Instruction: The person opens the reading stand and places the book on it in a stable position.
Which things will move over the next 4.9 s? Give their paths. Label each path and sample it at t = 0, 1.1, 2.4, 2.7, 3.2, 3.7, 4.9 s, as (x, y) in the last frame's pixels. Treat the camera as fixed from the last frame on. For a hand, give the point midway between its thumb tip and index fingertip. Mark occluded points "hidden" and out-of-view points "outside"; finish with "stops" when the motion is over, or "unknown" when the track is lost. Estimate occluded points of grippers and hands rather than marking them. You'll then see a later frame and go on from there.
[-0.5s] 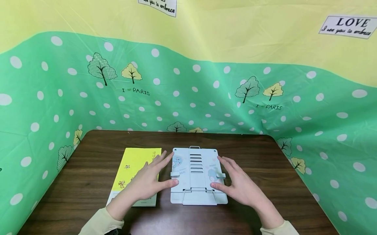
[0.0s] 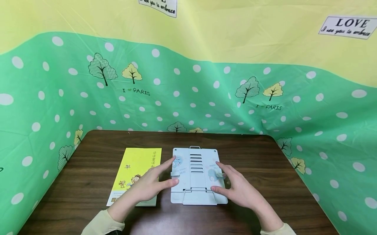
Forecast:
left hand: (182, 169) (185, 174) (191, 189) (191, 191) (190, 194) (192, 195) (193, 196)
right hand: (219, 175) (218, 183) (217, 193) stops

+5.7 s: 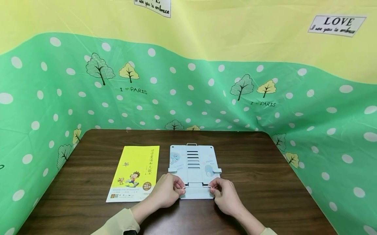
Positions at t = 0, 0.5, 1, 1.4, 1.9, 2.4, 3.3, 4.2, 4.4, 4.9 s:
left hand: (189, 192) (189, 193) (189, 195) (190, 196) (190, 197) (190, 197) (190, 198) (188, 194) (185, 192) (176, 176)

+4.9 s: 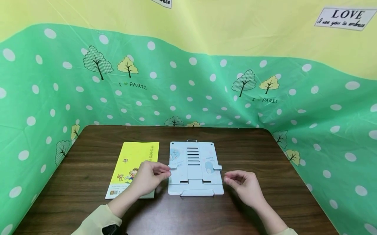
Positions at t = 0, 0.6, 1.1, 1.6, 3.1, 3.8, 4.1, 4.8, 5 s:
left hand: (176, 174) (172, 158) (173, 153) (175, 153) (176, 151) (176, 149) stops
right hand: (231, 179) (232, 164) (227, 156) (223, 156) (224, 155) (226, 154) (227, 154) stops

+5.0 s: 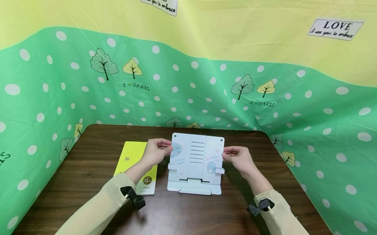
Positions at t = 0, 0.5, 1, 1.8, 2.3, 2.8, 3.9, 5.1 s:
left hand: (178, 147) (179, 145) (179, 144) (180, 142) (181, 141) (181, 139) (182, 135) (188, 130)

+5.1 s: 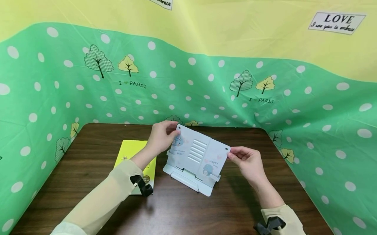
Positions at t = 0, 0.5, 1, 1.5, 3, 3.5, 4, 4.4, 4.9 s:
left hand: (186, 128) (205, 136) (207, 136) (207, 137) (205, 136) stops
right hand: (234, 154) (235, 154) (232, 151) (231, 155) (222, 164) (218, 166) (215, 167) (212, 168) (209, 169)

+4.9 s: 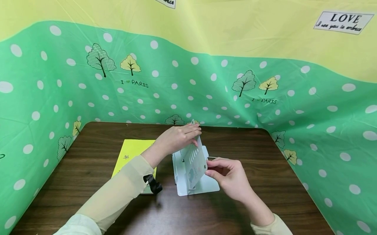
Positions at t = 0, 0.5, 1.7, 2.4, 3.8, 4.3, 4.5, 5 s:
left hand: (206, 139) (207, 140) (206, 140) (204, 141) (202, 153) (199, 152) (199, 152) (196, 149)
right hand: (211, 170) (208, 172) (201, 172) (199, 171) (204, 169) (217, 168) (220, 169) (223, 170)

